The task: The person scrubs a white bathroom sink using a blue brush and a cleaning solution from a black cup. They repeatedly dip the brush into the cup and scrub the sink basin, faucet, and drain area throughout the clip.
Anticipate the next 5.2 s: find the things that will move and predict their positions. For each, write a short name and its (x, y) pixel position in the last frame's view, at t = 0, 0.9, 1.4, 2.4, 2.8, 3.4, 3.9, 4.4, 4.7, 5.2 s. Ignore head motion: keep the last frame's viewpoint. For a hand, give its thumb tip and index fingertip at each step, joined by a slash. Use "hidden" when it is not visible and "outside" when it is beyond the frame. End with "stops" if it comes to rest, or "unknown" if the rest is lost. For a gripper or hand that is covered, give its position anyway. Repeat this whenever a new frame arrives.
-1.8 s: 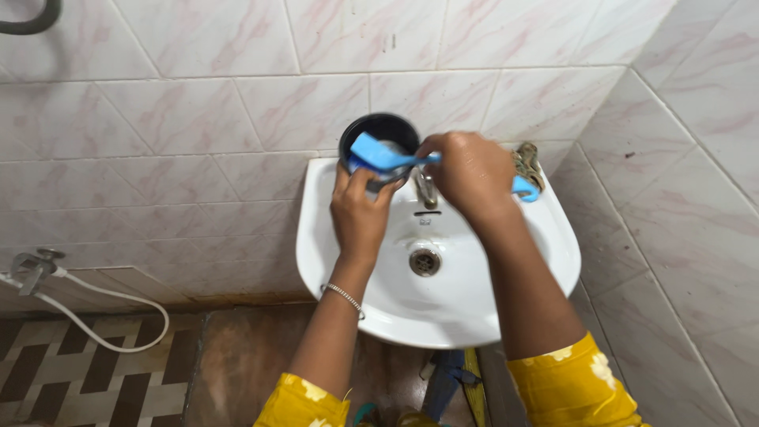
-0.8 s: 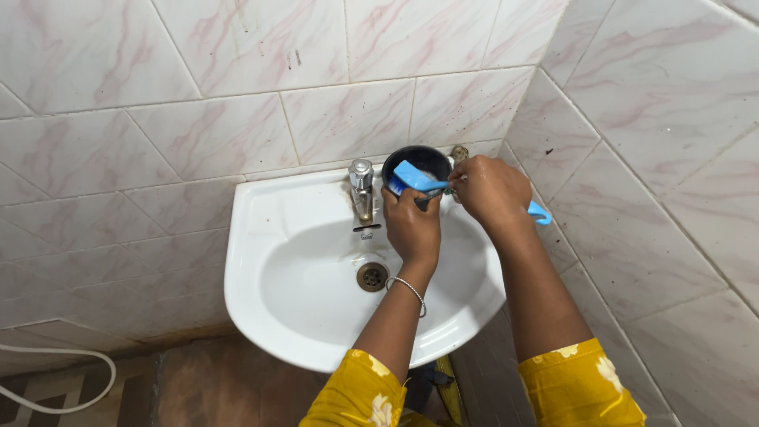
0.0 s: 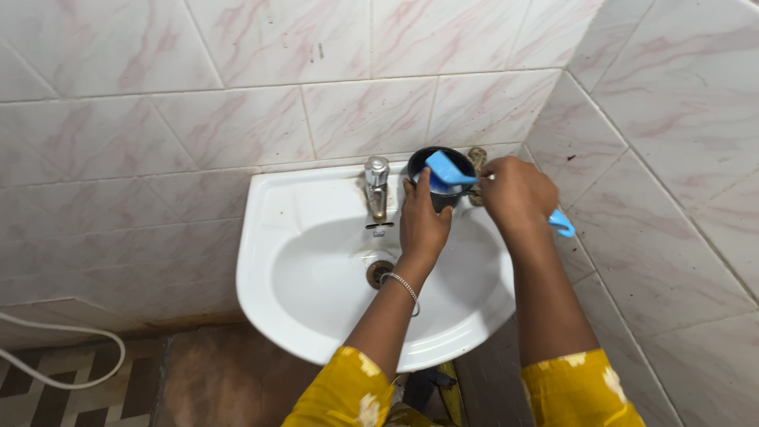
blue scrub brush: (474, 180) (343, 232) (331, 227) (307, 228) (313, 234) (312, 234) (302, 223) (350, 223) (315, 247) (347, 243)
left hand: (451, 207)/(426, 167) (286, 255)/(253, 228) (289, 254)/(259, 228) (285, 253)/(260, 229) (282, 254)/(258, 232) (283, 254)/(258, 231) (284, 254)/(255, 232) stops
right hand: (486, 182)/(484, 176) (331, 246)/(336, 229) (321, 233)/(327, 223) (311, 235)/(316, 225) (305, 242)/(309, 232) (309, 240)/(314, 229) (294, 231)/(299, 220) (337, 234)/(342, 224) (309, 252)/(316, 241) (339, 246)/(345, 233)

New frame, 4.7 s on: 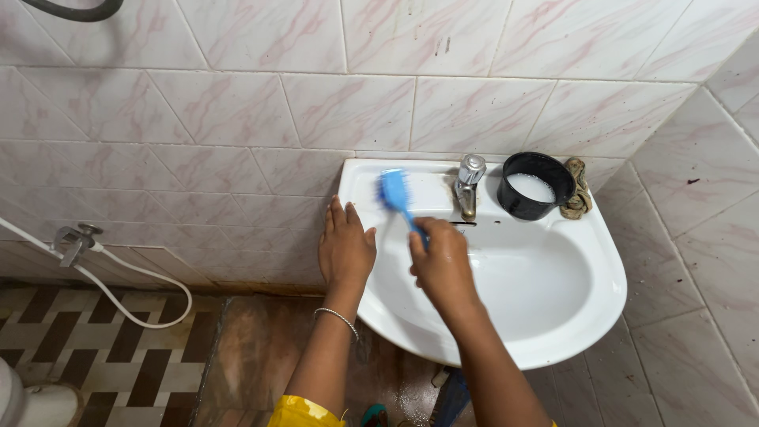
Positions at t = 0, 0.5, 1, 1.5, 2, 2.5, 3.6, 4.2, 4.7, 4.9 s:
blue scrub brush: (415, 228) (448, 229) (418, 250) (446, 241) (406, 225) (389, 203) (402, 205) (414, 245) (446, 244) (433, 254)
left hand: (373, 230)/(346, 204) (370, 231)/(345, 205) (362, 233)/(345, 203) (351, 226)/(342, 202) (344, 202)/(333, 193) (343, 203)/(333, 194) (366, 226)/(349, 207) stops
right hand: (411, 232)/(415, 222) (441, 231)/(446, 219) (430, 256)/(429, 245) (439, 248)/(440, 238) (400, 228)/(400, 218) (390, 205)/(390, 205) (405, 210)/(405, 205) (428, 253)/(428, 242) (444, 259)/(448, 250) (442, 266)/(444, 257)

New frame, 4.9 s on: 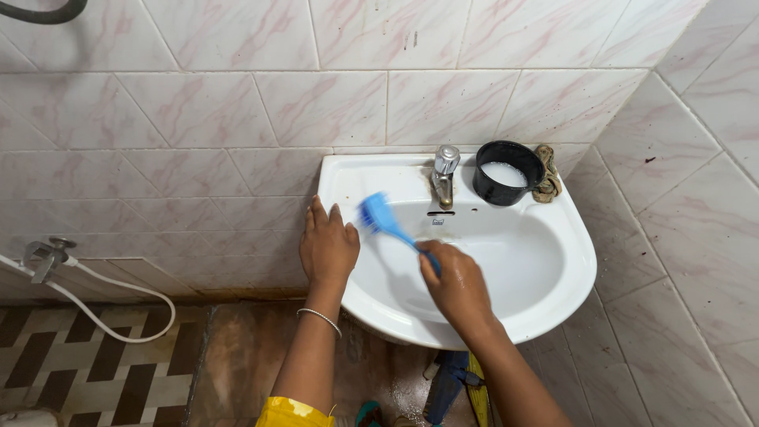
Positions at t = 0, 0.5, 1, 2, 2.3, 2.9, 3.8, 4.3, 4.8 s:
blue scrub brush: (415, 246) (435, 245) (416, 260) (418, 252) (530, 196) (536, 194) (561, 186) (413, 228) (398, 254)
left hand: (349, 225)/(333, 207) (349, 225)/(334, 207) (340, 219)/(330, 203) (341, 215)/(326, 203) (361, 214)/(350, 195) (506, 200)/(499, 174) (510, 202)/(500, 159) (340, 223)/(321, 201) (339, 224)/(326, 203)
right hand: (424, 256)/(425, 247) (437, 262)/(438, 255) (429, 269)/(427, 258) (436, 263)/(434, 253) (534, 223)/(534, 184) (540, 183)/(532, 174) (566, 187)/(563, 171) (415, 244)/(410, 224) (403, 274)/(400, 254)

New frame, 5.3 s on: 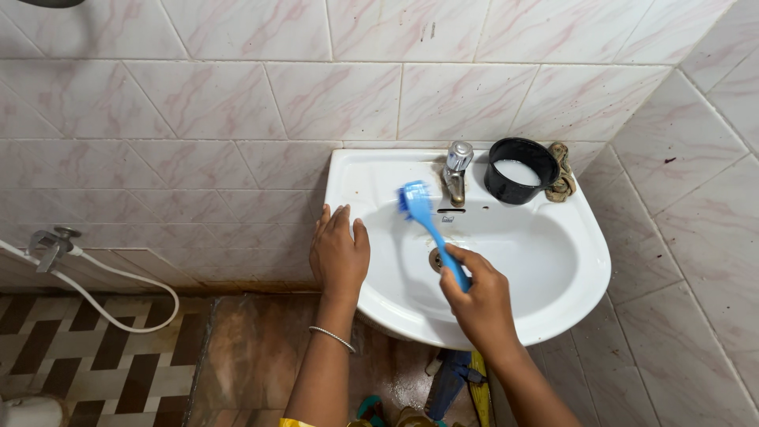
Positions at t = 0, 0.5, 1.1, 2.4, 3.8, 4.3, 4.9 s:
blue scrub brush: (441, 247) (452, 250) (432, 254) (406, 240) (416, 251) (422, 274) (446, 263)
left hand: (357, 219)/(347, 207) (357, 221)/(349, 211) (355, 218)/(346, 206) (327, 209)/(319, 191) (332, 205)/(328, 193) (335, 205)/(332, 195) (361, 221)/(355, 213)
right hand: (444, 272)/(446, 246) (452, 271)/(458, 244) (437, 281)/(439, 255) (408, 252)/(404, 239) (420, 271)/(416, 253) (432, 292)/(423, 275) (446, 271)/(446, 265)

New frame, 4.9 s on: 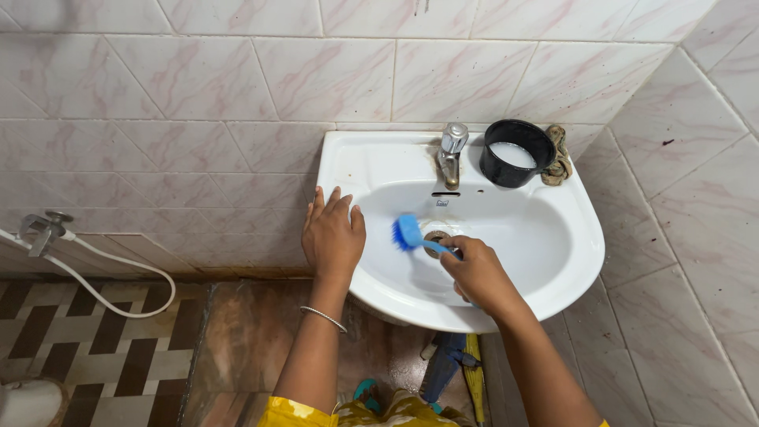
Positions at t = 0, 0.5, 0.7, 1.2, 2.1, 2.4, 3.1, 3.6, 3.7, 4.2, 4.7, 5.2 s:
blue scrub brush: (440, 249) (429, 254) (436, 256) (455, 262) (463, 264) (465, 266) (471, 268) (454, 265) (477, 258) (455, 265) (465, 257) (449, 266)
right hand: (440, 257)/(440, 251) (435, 264)/(428, 255) (440, 263)/(432, 256) (450, 274)/(446, 257) (471, 276)/(462, 266) (474, 277)/(463, 267) (473, 280)/(465, 269) (464, 277)/(452, 266) (474, 269)/(476, 255) (461, 278)/(454, 268) (462, 270)/(459, 256) (450, 281)/(448, 266)

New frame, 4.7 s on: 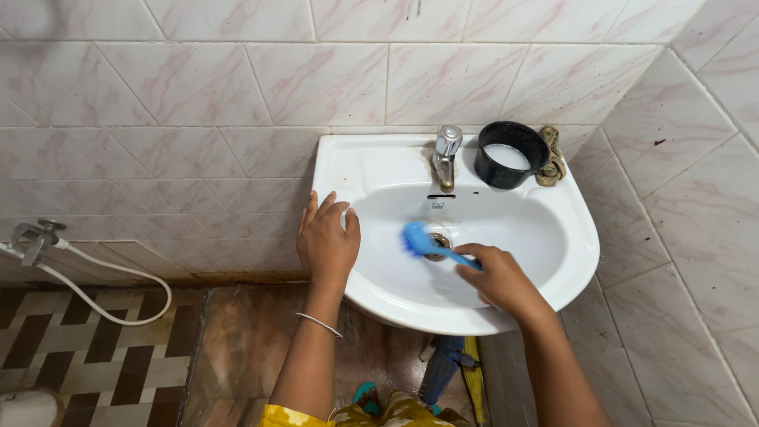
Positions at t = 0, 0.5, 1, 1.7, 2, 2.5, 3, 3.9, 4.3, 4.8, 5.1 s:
blue scrub brush: (460, 259) (444, 268) (464, 270) (500, 262) (489, 269) (579, 173) (545, 162) (540, 167) (552, 187) (493, 231) (491, 232)
left hand: (349, 210)/(346, 208) (348, 211)/(346, 209) (348, 211)/(346, 210) (347, 212)/(345, 210) (347, 212)/(345, 209) (425, 211)/(425, 194) (507, 174)/(481, 163) (502, 175)/(482, 159) (445, 155)/(453, 148) (459, 129)/(455, 126) (463, 127)/(457, 129)
right hand: (457, 272)/(454, 258) (446, 283)/(443, 269) (463, 284)/(462, 272) (491, 266)/(491, 254) (479, 277)/(479, 269) (595, 187)/(587, 170) (555, 161)/(545, 151) (543, 166)/(534, 157) (564, 204)/(557, 183) (500, 241)/(492, 226) (494, 246)/(490, 226)

